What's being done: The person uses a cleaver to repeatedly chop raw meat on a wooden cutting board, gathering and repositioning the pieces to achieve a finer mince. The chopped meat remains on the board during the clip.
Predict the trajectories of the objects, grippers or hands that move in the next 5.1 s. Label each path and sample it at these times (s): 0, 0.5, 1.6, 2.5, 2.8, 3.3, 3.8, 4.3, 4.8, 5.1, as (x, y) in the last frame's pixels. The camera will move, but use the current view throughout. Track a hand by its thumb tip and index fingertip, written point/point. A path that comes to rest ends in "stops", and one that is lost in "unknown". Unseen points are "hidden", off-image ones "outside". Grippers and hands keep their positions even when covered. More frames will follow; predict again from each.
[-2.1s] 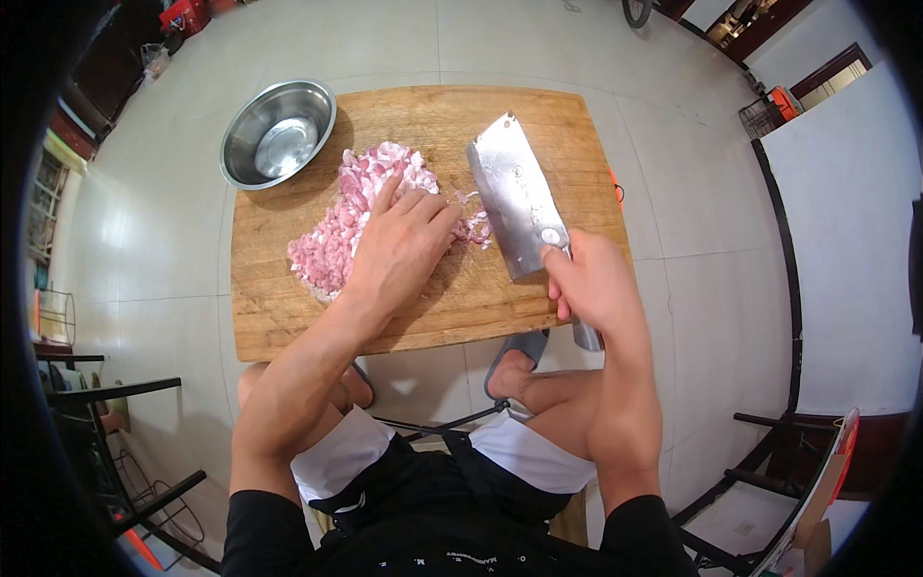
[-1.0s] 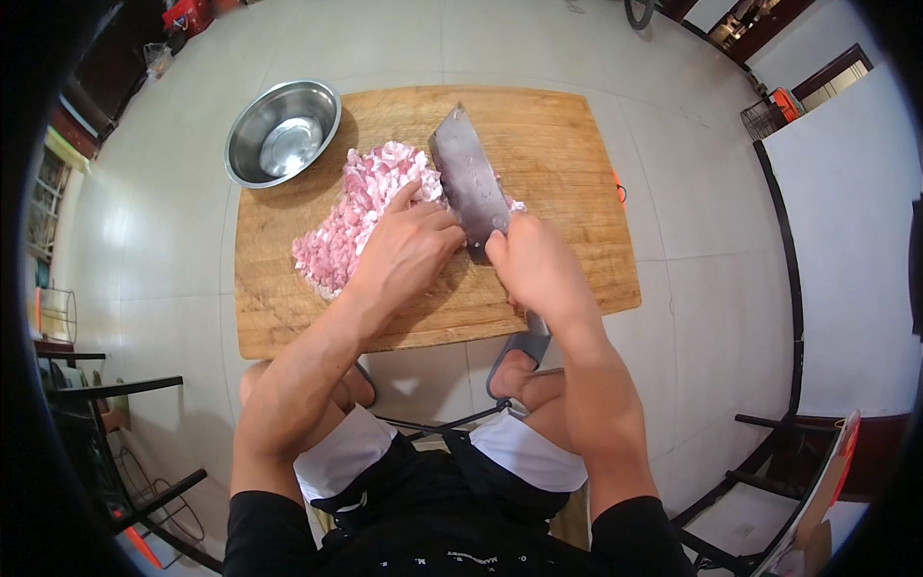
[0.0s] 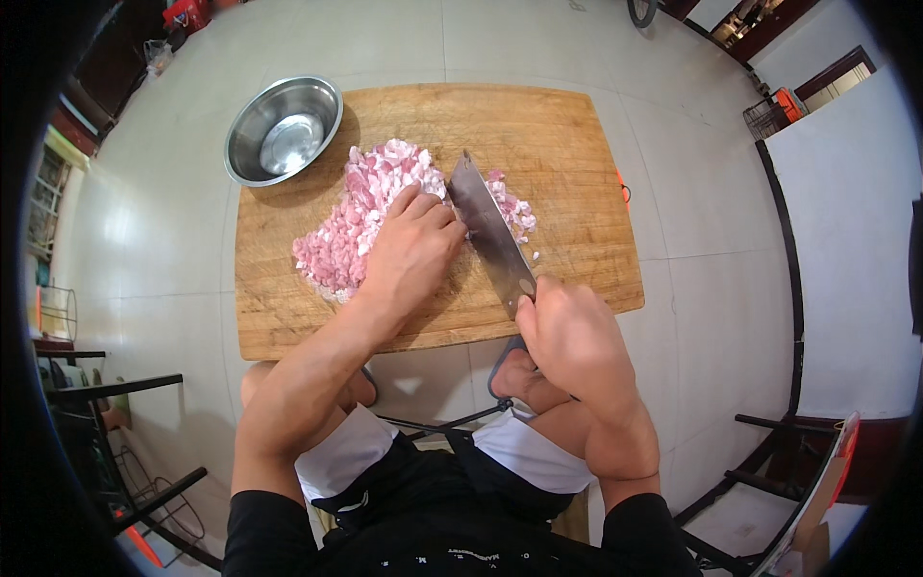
steel cleaver: (499, 248) (484, 194) (503, 245) (477, 197) (516, 199) (529, 214) (525, 225) (529, 226) (516, 243) (501, 219)
left hand: (455, 242)/(454, 236) (458, 247)/(457, 242) (456, 243)/(450, 234) (457, 255)/(455, 255) (448, 249)/(452, 239) (450, 188)/(458, 160) (452, 237)/(451, 211) (475, 227)/(476, 217) (472, 233)/(473, 226) (474, 237)/(473, 234)
right hand: (524, 301)/(542, 317) (506, 241)/(518, 252) (524, 309)/(543, 317) (495, 247)/(511, 260) (535, 232)/(535, 251) (546, 260)/(558, 280) (548, 275)/(564, 295) (549, 276)/(571, 293) (540, 292)/(556, 305) (520, 277)/(539, 293)

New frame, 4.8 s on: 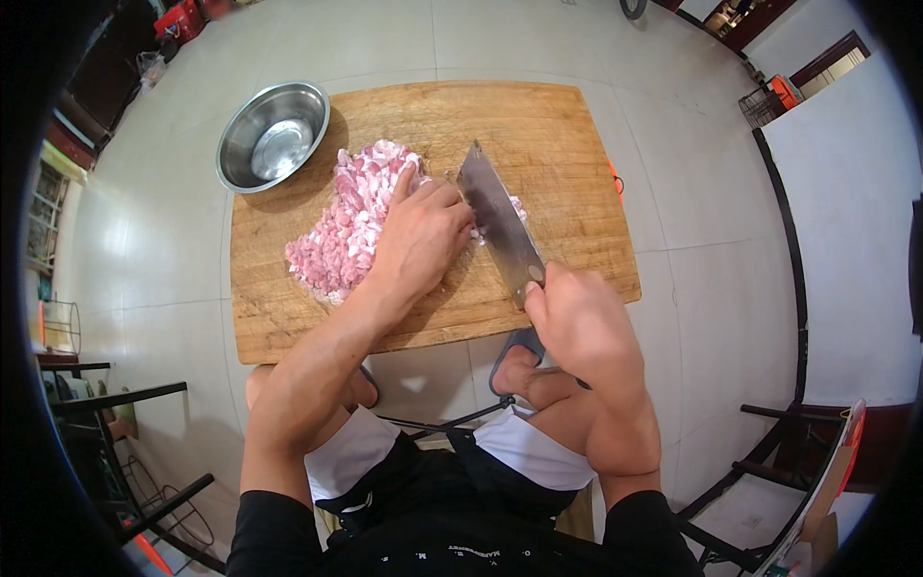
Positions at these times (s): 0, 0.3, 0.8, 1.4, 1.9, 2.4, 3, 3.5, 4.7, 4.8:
steel cleaver: (506, 238) (491, 214) (518, 183) (489, 227) (482, 244) (464, 201) (523, 227) (532, 214) (489, 231) (485, 225)
left hand: (463, 230)/(463, 222) (465, 234)/(464, 231) (458, 217)/(458, 212) (432, 250)/(440, 217) (437, 245)/(439, 235) (441, 239)/(438, 238) (443, 225)/(452, 172) (441, 224)/(444, 198) (456, 252)/(459, 242) (455, 252)/(458, 243)
right hand: (531, 286)/(549, 299) (511, 272)/(531, 287) (527, 224)/(537, 248) (511, 279)/(529, 296) (508, 295)/(523, 309) (486, 253)/(503, 268) (553, 265)/(558, 286) (558, 263)/(570, 285) (519, 290)/(534, 299) (517, 285)/(531, 294)

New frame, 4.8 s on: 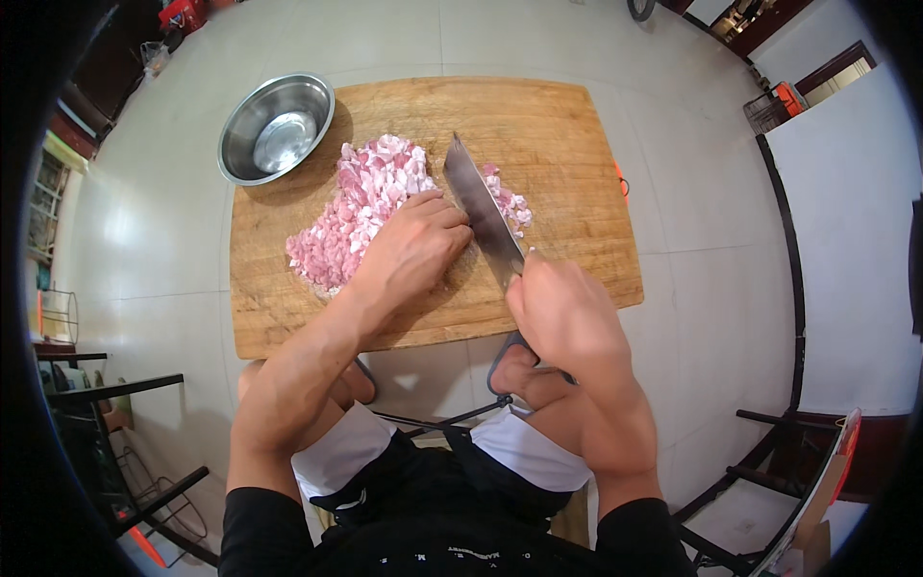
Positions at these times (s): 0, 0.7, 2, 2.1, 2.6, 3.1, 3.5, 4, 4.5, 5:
steel cleaver: (489, 224) (520, 187) (499, 178) (508, 176) (497, 227) (476, 212) (512, 180) (510, 220) (484, 203) (521, 190)
right hand: (520, 285)/(534, 294) (541, 225)/(541, 243) (516, 215)/(520, 227) (524, 208)/(524, 222) (521, 276)/(536, 289) (501, 268)/(519, 282) (522, 214)/(523, 233) (530, 281)/(543, 279) (506, 269)/(518, 263) (513, 245)/(509, 247)

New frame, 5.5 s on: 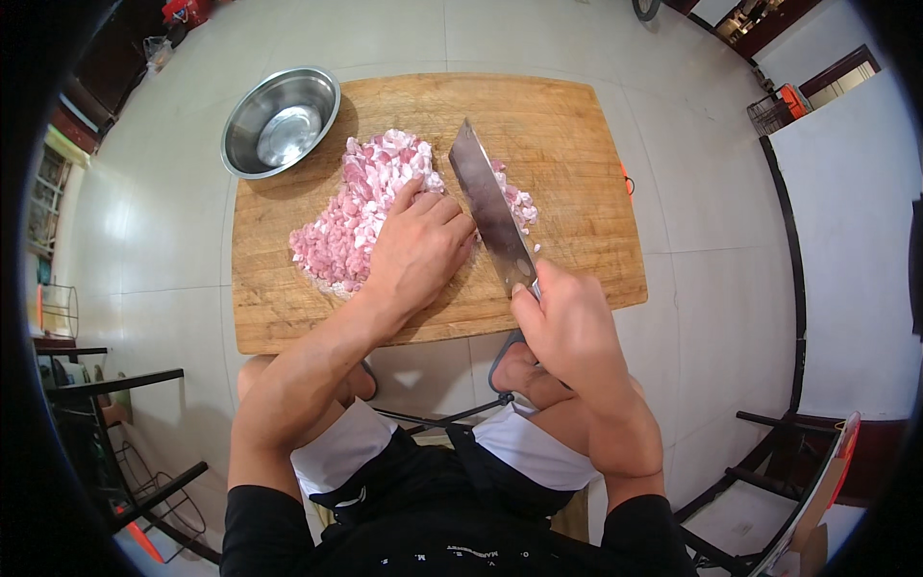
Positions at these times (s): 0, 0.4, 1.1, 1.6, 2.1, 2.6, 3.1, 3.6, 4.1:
steel cleaver: (499, 222) (489, 215) (535, 185) (507, 230) (480, 188) (515, 187) (504, 235) (483, 196) (528, 177)
left hand: (465, 238)/(464, 232) (466, 246)/(464, 239) (480, 227)/(480, 208) (469, 236)/(466, 229) (473, 247)/(470, 239) (469, 227)/(463, 224) (467, 230)/(461, 233) stops
right hand: (520, 287)/(535, 295) (510, 284)/(527, 288) (545, 243)/(555, 256) (534, 287)/(547, 297) (503, 240)/(517, 248) (530, 238)/(542, 253) (533, 290)/(549, 304) (505, 247)/(519, 253) (544, 213)/(544, 229)

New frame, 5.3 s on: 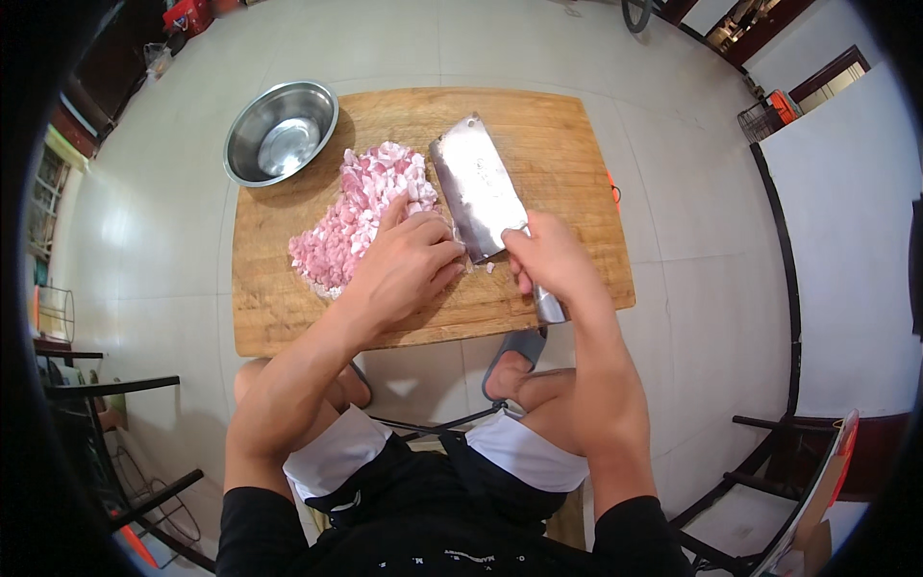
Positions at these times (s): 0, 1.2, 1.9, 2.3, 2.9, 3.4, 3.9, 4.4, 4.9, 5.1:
steel cleaver: (485, 203) (473, 224) (511, 217) (499, 242) (493, 192) (494, 234) (477, 231) (497, 199) (497, 225) (489, 241)
left hand: (448, 272)/(456, 257) (446, 256)/(450, 250) (452, 233)/(453, 223) (454, 235)/(452, 227) (456, 250)/(452, 241) (458, 261)/(461, 242) (452, 260)/(453, 253) (450, 255)/(456, 248) stops
right hand: (505, 238)/(507, 250) (495, 283)/(513, 293) (538, 255)/(541, 271) (527, 284)/(541, 294) (507, 229)/(511, 243) (519, 283)/(534, 294) (499, 293)/(517, 301) (520, 229)/(522, 241) (521, 276)/(537, 286) (516, 292)/(533, 300)

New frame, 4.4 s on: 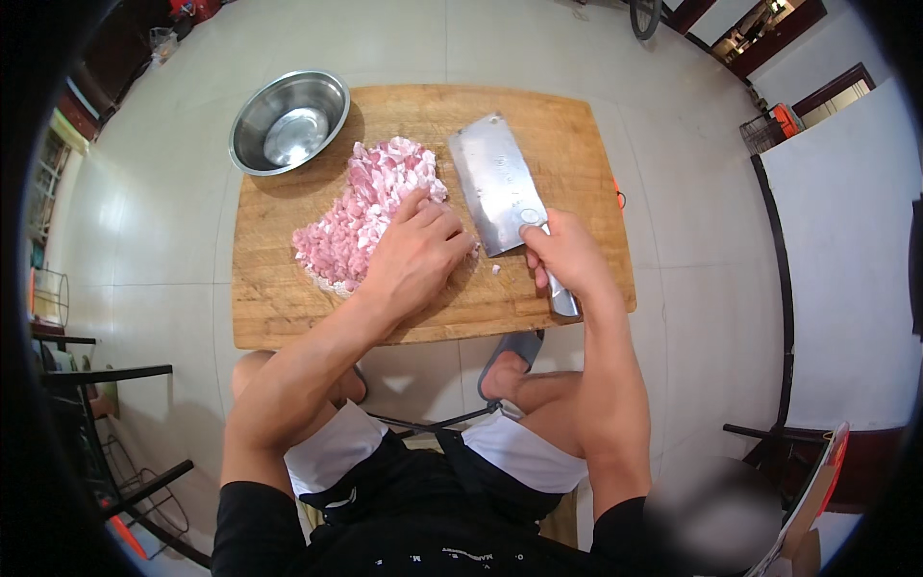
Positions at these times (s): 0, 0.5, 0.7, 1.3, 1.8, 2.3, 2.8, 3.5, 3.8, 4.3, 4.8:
steel cleaver: (503, 199) (504, 226) (495, 241) (492, 205) (515, 204) (497, 244) (486, 221) (527, 189) (516, 224) (495, 238) (519, 232)
left hand: (455, 253)/(461, 247) (456, 251)/(459, 237) (459, 250)/(457, 241) (461, 265)/(468, 255) (461, 248)/(457, 244) (460, 250)/(459, 243) (457, 256)/(459, 247) (452, 229)/(454, 218) (438, 221)/(442, 209) (443, 245)/(436, 230) (449, 227)/(451, 206)
right hand: (525, 230)/(526, 243) (526, 277)/(541, 288) (521, 293)/(537, 301) (508, 248)/(515, 255) (532, 253)/(542, 267) (521, 297)/(539, 307) (502, 273)/(517, 284) (542, 232)/(550, 249) (544, 272)/(556, 287) (517, 283)/(521, 298) (543, 280)/(550, 292)

